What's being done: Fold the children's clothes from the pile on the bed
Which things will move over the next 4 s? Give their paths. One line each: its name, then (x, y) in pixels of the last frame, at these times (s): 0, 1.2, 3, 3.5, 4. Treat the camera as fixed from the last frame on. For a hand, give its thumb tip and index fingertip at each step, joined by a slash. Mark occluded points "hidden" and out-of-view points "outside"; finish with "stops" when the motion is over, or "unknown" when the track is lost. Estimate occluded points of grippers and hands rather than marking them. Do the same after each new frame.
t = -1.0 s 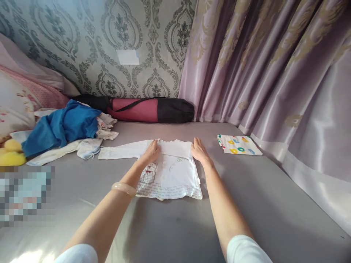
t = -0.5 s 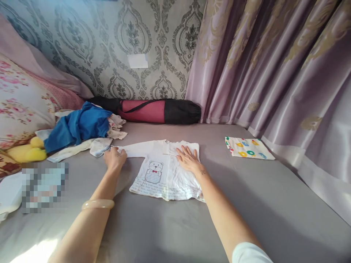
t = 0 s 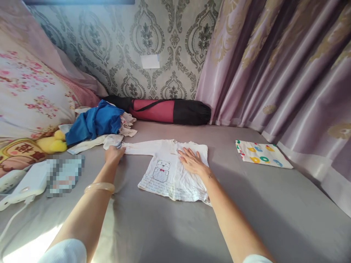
right hand: (181, 157)/(179, 152) (195, 142)/(190, 144) (191, 145)/(192, 150) (190, 140)/(193, 142) (193, 144)/(194, 144)

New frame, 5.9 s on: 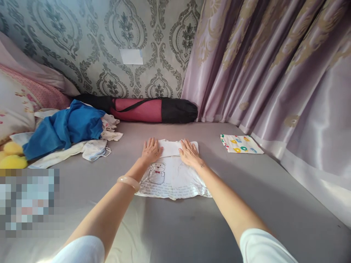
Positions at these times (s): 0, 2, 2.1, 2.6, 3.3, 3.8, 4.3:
white baby shirt with bear print: (172, 169) (175, 169) (175, 169) (176, 152) (175, 150) (175, 150) (175, 158)
right hand: (180, 149)/(182, 141) (215, 191)/(204, 183) (212, 185)/(204, 182) (202, 146)/(199, 146) (196, 148)/(198, 148) (195, 149)/(197, 150) (198, 154)/(200, 153)

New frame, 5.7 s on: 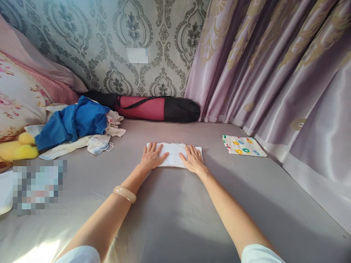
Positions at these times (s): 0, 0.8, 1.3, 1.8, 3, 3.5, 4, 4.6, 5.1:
left hand: (167, 153)/(162, 145) (153, 150)/(152, 144) (158, 155)/(157, 149) (172, 154)/(171, 146) (175, 155)/(174, 148) (166, 151)/(161, 144) (154, 149)/(148, 144) (149, 151)/(146, 153) (150, 153)/(146, 151)
right hand: (181, 154)/(187, 146) (201, 154)/(201, 147) (187, 157)/(190, 149) (178, 155)/(178, 147) (178, 155)/(179, 147) (184, 154)/(185, 146) (195, 154)/(196, 147) (202, 158)/(205, 159) (197, 158)/(196, 159)

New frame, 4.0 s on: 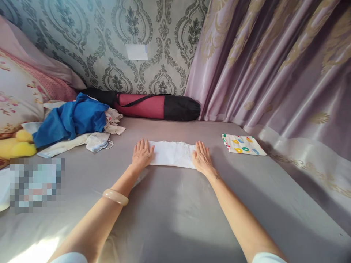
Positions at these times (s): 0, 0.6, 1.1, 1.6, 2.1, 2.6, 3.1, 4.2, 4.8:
white baby shirt with bear print: (173, 154) (174, 154) (173, 154) (167, 150) (160, 151) (158, 149) (156, 151) (158, 152) (160, 151)
left hand: (154, 148)/(147, 142) (148, 149)/(146, 151) (150, 151)/(146, 150) (170, 156)/(172, 149) (153, 150)/(158, 145) (144, 143)/(145, 142) (149, 151)/(153, 144) (137, 145)/(139, 142) (141, 146)/(141, 145)
right hand: (194, 153)/(196, 145) (202, 156)/(204, 157) (196, 156)/(196, 157) (179, 140)/(180, 137) (161, 143)/(161, 141) (144, 161)/(145, 158) (158, 145)/(159, 139) (154, 145)/(158, 138) (146, 152)/(148, 144)

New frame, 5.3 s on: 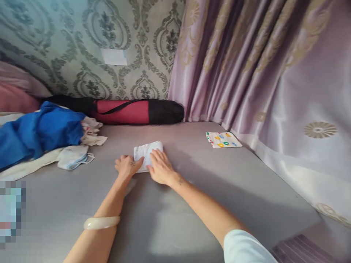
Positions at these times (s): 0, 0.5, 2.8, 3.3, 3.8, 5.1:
white baby shirt with bear print: (148, 156) (166, 154) (226, 135) (226, 135) (227, 135) (213, 137)
left hand: (144, 157)/(136, 163) (150, 153)/(144, 155) (151, 159)/(148, 155) (151, 159)/(148, 156) (151, 159)/(149, 156) (151, 159)/(152, 155)
right hand: (149, 166)/(151, 154) (142, 173)/(150, 150) (232, 137)/(232, 133) unknown

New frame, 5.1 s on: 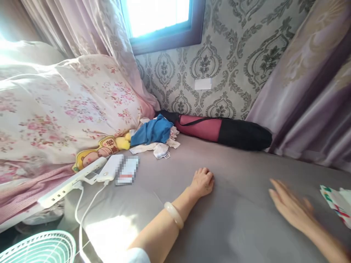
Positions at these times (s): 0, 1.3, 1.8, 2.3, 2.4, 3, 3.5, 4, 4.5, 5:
blue Pepsi T-shirt: (152, 131) (154, 130) (156, 130) (172, 141) (177, 145) (192, 177) (213, 208) (233, 239) (228, 233) (226, 234)
left hand: (213, 182)/(213, 178) (151, 135)/(150, 132) (149, 129)/(148, 130) unknown
right hand: (271, 192)/(268, 180) (214, 188)/(215, 179) (214, 188)/(215, 179) (217, 188)/(215, 178) (219, 187)/(217, 177) (239, 176)/(227, 179) (226, 184)/(224, 188) (227, 202)/(218, 193) (247, 201)/(238, 197) (267, 214)/(274, 226)

